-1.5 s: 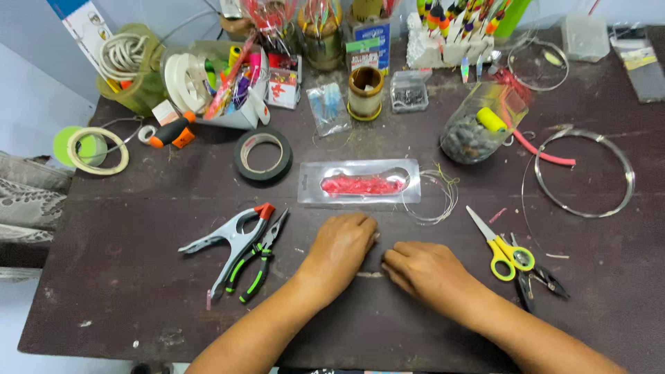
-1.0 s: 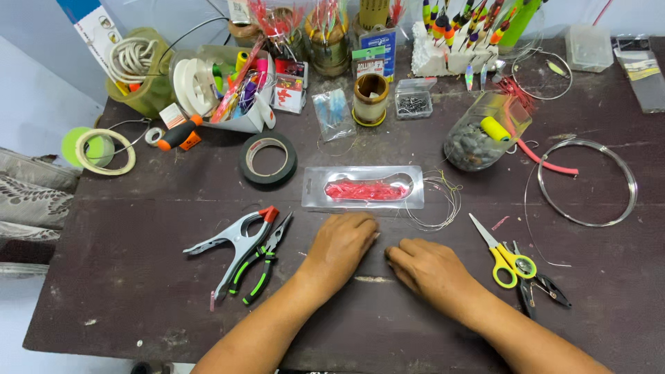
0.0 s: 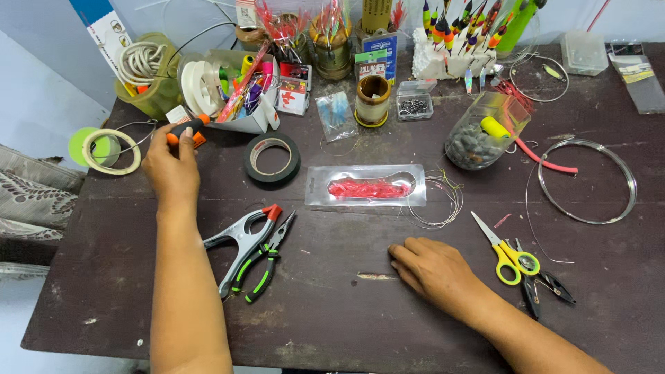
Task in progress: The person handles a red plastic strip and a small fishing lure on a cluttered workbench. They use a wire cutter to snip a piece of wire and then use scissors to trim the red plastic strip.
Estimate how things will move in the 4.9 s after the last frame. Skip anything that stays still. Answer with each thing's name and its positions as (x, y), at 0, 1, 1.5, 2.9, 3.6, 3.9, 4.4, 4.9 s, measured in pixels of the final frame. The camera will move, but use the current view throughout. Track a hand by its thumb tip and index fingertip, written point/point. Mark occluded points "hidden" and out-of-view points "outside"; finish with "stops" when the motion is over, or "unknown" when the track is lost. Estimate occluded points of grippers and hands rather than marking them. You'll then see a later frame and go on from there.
orange and black screwdriver: (188, 129) (353, 230) (406, 260) (443, 172) (446, 118) (436, 124) (439, 122) (444, 116)
left hand: (186, 132)/(180, 128) (353, 252)/(344, 230) (406, 297)/(421, 284) (402, 250)/(405, 244) (376, 235)/(382, 230) stops
right hand: (394, 265)/(397, 258) (394, 267)/(392, 241) (404, 272)/(395, 241) (435, 183)/(445, 161) (439, 130)/(448, 106) (434, 140)/(439, 116) (436, 138)/(442, 113) (439, 131)/(449, 105)

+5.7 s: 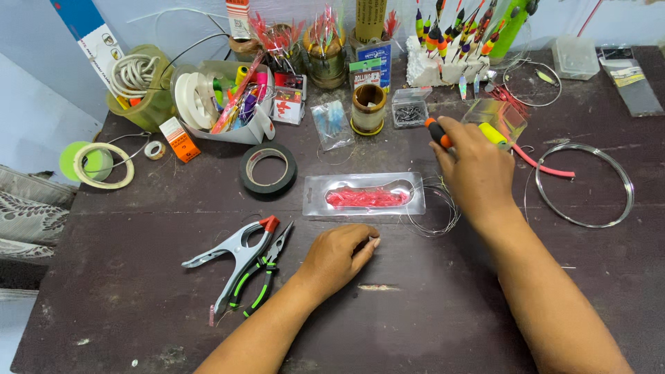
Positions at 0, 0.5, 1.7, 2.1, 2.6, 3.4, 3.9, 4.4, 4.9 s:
orange and black screwdriver: (436, 131) (440, 125) (442, 126) (442, 126) (444, 122) (437, 136) (438, 135) (444, 145) (439, 193)
left hand: (374, 243)/(378, 237) (374, 244)/(378, 237) (373, 243)/(378, 237) (374, 242)/(378, 235) (373, 244)/(377, 236) (373, 243)/(377, 237) (373, 242)/(376, 237) (361, 222)/(362, 215) (355, 216)/(353, 188)
right hand: (434, 148)/(438, 122) (439, 143)/(445, 117) (437, 140)/(450, 118) (438, 139)/(449, 118) (439, 138)/(450, 115) (433, 148)/(444, 128) (437, 148)/(446, 126) (444, 152)/(459, 137) (445, 198)/(456, 183)

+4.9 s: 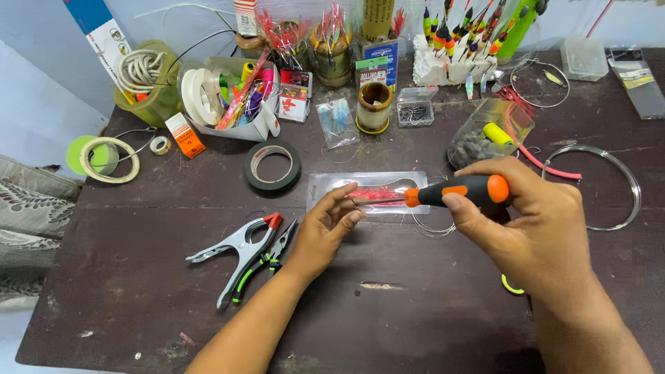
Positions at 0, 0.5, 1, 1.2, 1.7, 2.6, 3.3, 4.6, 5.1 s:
orange and black screwdriver: (445, 193) (442, 195) (356, 150) (262, 125) (225, 136) (185, 147) (192, 141) stops
small metal fishing hook: (356, 207) (357, 210) hidden hidden hidden hidden (331, 193) (399, 179) (398, 188)
red plastic strip: (244, 88) (244, 88) (244, 88) (244, 88) (244, 88) (244, 88) (244, 88) (237, 75) (215, 71)
left hand: (360, 215)/(357, 187) (346, 204)/(352, 203) (354, 208)/(357, 206) (360, 212)/(360, 207) (345, 213)/(349, 210) (347, 209)/(350, 206) (327, 198)/(330, 184) (231, 80)/(231, 81) (211, 75)/(213, 82)
right hand: (451, 198)/(462, 184) (447, 202)/(460, 184) (359, 167)/(363, 134) (266, 140)/(263, 111) (194, 135)/(188, 121) (197, 144)/(194, 138) (355, 194)/(348, 190) (415, 187)/(411, 189) (411, 192)/(406, 196)

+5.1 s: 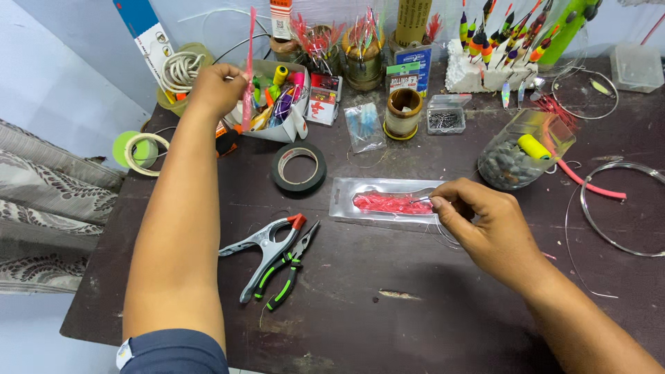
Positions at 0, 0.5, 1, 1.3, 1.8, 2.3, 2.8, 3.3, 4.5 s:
small metal fishing hook: (422, 198) (419, 212) (403, 239) (393, 255) stops
red plastic strip: (249, 73) (264, 98) (341, 171) (369, 199) (366, 201) (376, 206) (386, 219) (383, 224) (383, 224)
left hand: (246, 78)/(247, 84) (270, 93)/(267, 103) (345, 176)/(344, 170) (373, 198)/(367, 196) (367, 202)/(368, 204) (372, 209)/(378, 212) (398, 231)/(392, 217) (386, 216)/(395, 222) (391, 232)/(387, 224)
right hand: (435, 203)/(431, 206) (430, 213)/(428, 216) (415, 242)/(410, 237) (402, 257)/(397, 250) (399, 253)/(396, 249) (403, 231)/(396, 226) (385, 208)/(382, 208) (394, 206)/(385, 206) (395, 201)/(392, 199)

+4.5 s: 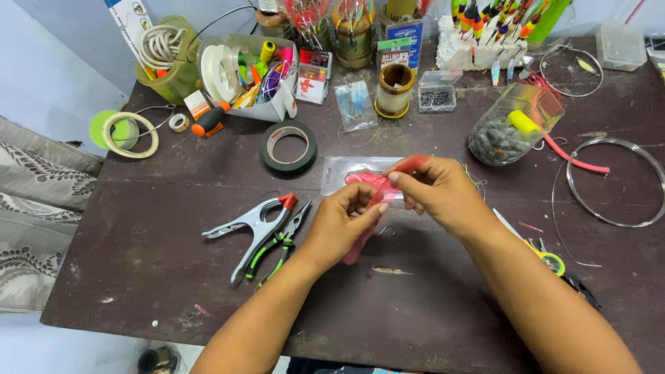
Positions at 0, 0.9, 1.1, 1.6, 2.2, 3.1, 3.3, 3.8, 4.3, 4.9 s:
red plastic strip: (381, 197) (381, 162) (374, 162) (375, 162) (367, 164) (375, 187) (373, 184) (373, 166) (373, 248) (376, 253)
left hand: (387, 210)/(383, 202) (337, 170)/(343, 163) (324, 164)/(326, 163) (322, 163)/(328, 160) (315, 159)/(316, 156) (358, 179)/(362, 176) (350, 176)/(352, 174) (312, 161)/(318, 156) (282, 230)/(256, 202) (281, 248)/(238, 215)
right hand: (392, 177)/(388, 176) (435, 150)/(429, 145) (430, 157)/(429, 153) (433, 160)/(430, 155) (430, 163)/(425, 162) (400, 195)/(396, 205) (400, 192)/(393, 195) (432, 168)/(423, 167) (424, 245)/(422, 248) (422, 249)/(422, 233)

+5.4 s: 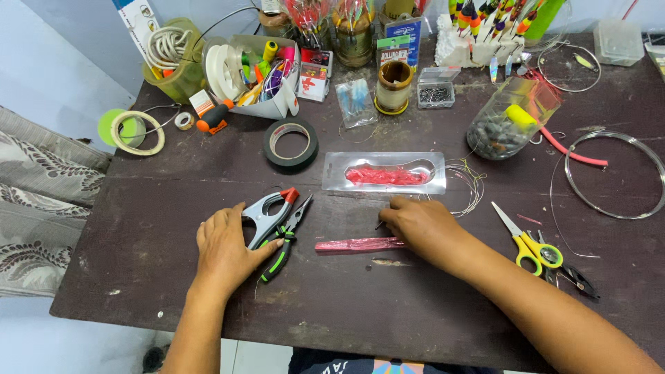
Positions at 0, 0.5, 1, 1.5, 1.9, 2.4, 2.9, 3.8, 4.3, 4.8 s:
small metal fishing hook: (380, 223) (385, 221) (409, 197) (444, 164) (476, 147) (477, 142) (476, 124) (472, 138) (442, 149) (433, 156)
metal spring clamp with red tips: (261, 217) (263, 212) (189, 200) (291, 196) (295, 207) (263, 188) (363, 156) (347, 190) stops
left hand: (278, 243)/(241, 206) (272, 232)/(242, 212) (169, 216)/(201, 196) (295, 209)/(312, 180) (286, 221)/(311, 201) (252, 203)/(277, 185) (347, 181)/(344, 146) (341, 219)/(331, 205) (340, 224)/(333, 215) (337, 222)/(327, 216)
right hand: (393, 224)/(391, 225) (395, 224)/(391, 224) (407, 207)/(391, 193) (441, 175)/(436, 159) (484, 154)/(478, 143) (483, 149)/(478, 146) (482, 127)/(480, 124) (484, 144)/(485, 140) (457, 153)/(449, 152) (445, 156)/(438, 157)

